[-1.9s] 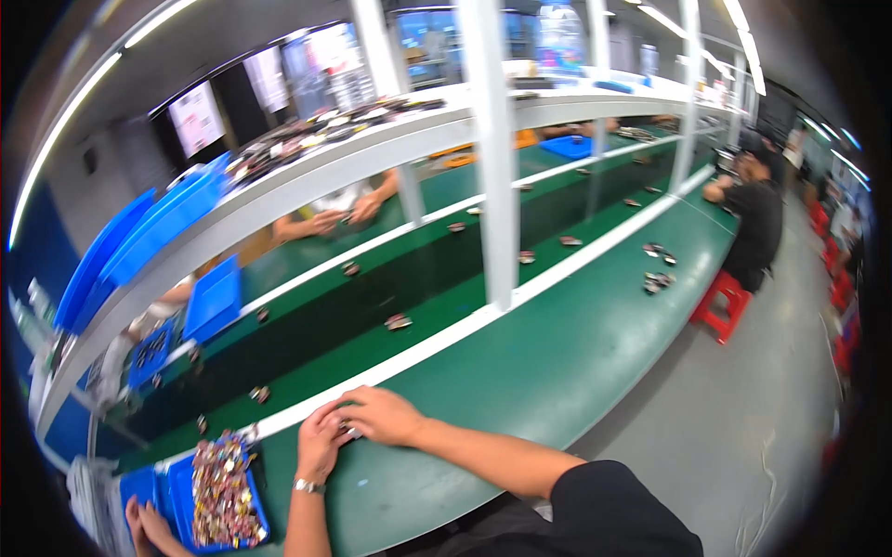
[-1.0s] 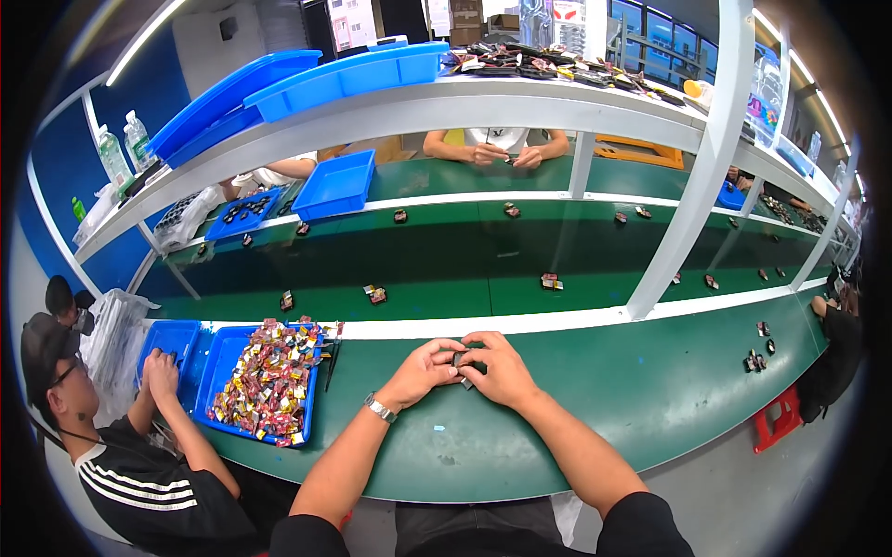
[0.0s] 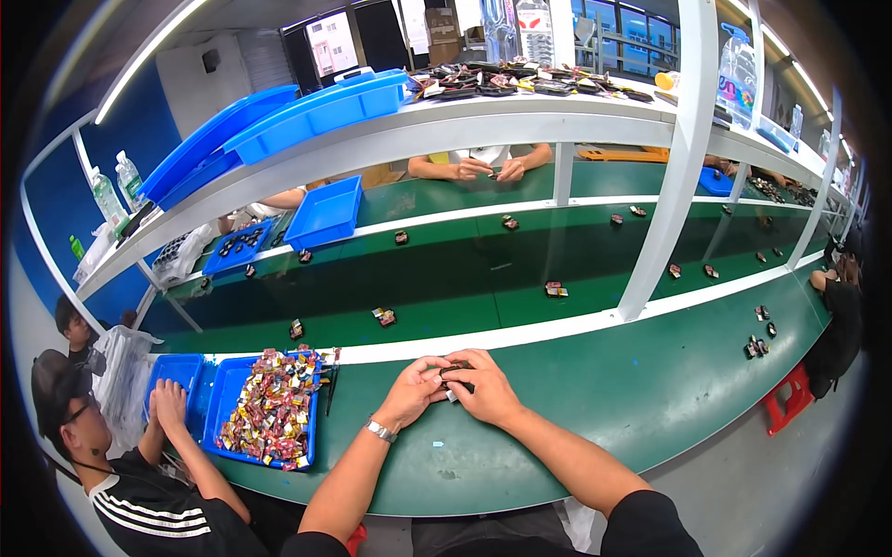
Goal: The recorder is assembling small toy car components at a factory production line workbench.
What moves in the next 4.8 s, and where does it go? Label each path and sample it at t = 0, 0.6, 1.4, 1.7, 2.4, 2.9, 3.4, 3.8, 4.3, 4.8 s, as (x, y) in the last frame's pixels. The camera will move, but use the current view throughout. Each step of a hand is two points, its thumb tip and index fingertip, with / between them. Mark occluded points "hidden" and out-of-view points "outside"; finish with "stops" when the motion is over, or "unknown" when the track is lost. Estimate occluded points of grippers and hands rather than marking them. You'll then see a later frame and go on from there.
small black component with red wires and battery: (450, 384) (456, 383) (448, 379) (459, 378) (499, 311) (511, 313) stops
small black component with yellow-taped battery: (385, 316) (385, 316) (385, 316) (385, 316) (385, 316) (414, 333) (418, 411) (418, 395) (422, 387) (423, 386)
left hand: (442, 378)/(446, 366) (439, 374)/(445, 363) (444, 371)/(450, 361) (444, 372)/(448, 363) (410, 356)/(416, 353) (406, 353)/(410, 349) (436, 367)/(446, 359) (446, 374)/(452, 356) stops
right hand: (451, 386)/(446, 376) (451, 385)/(445, 374) (453, 375)/(452, 368) (452, 374)/(452, 367) (515, 295)/(518, 292) (439, 329)/(446, 310) (461, 383)/(447, 354) (453, 370)/(453, 357) (456, 375)/(451, 364) (457, 373)/(454, 366)

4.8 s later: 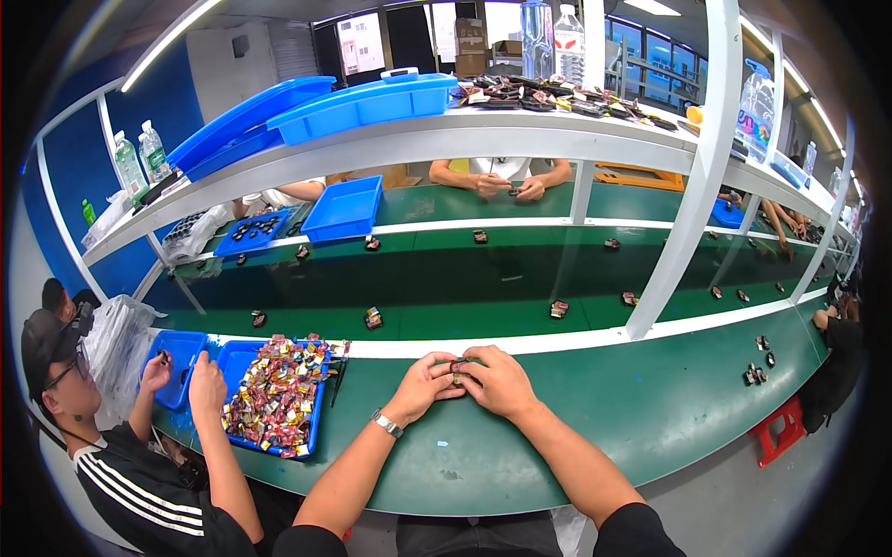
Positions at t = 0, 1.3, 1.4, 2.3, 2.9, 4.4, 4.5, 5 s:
small black component with yellow-taped battery: (459, 372) (468, 378) (472, 378) (475, 371) (477, 369) (472, 364) (472, 368) (480, 372)

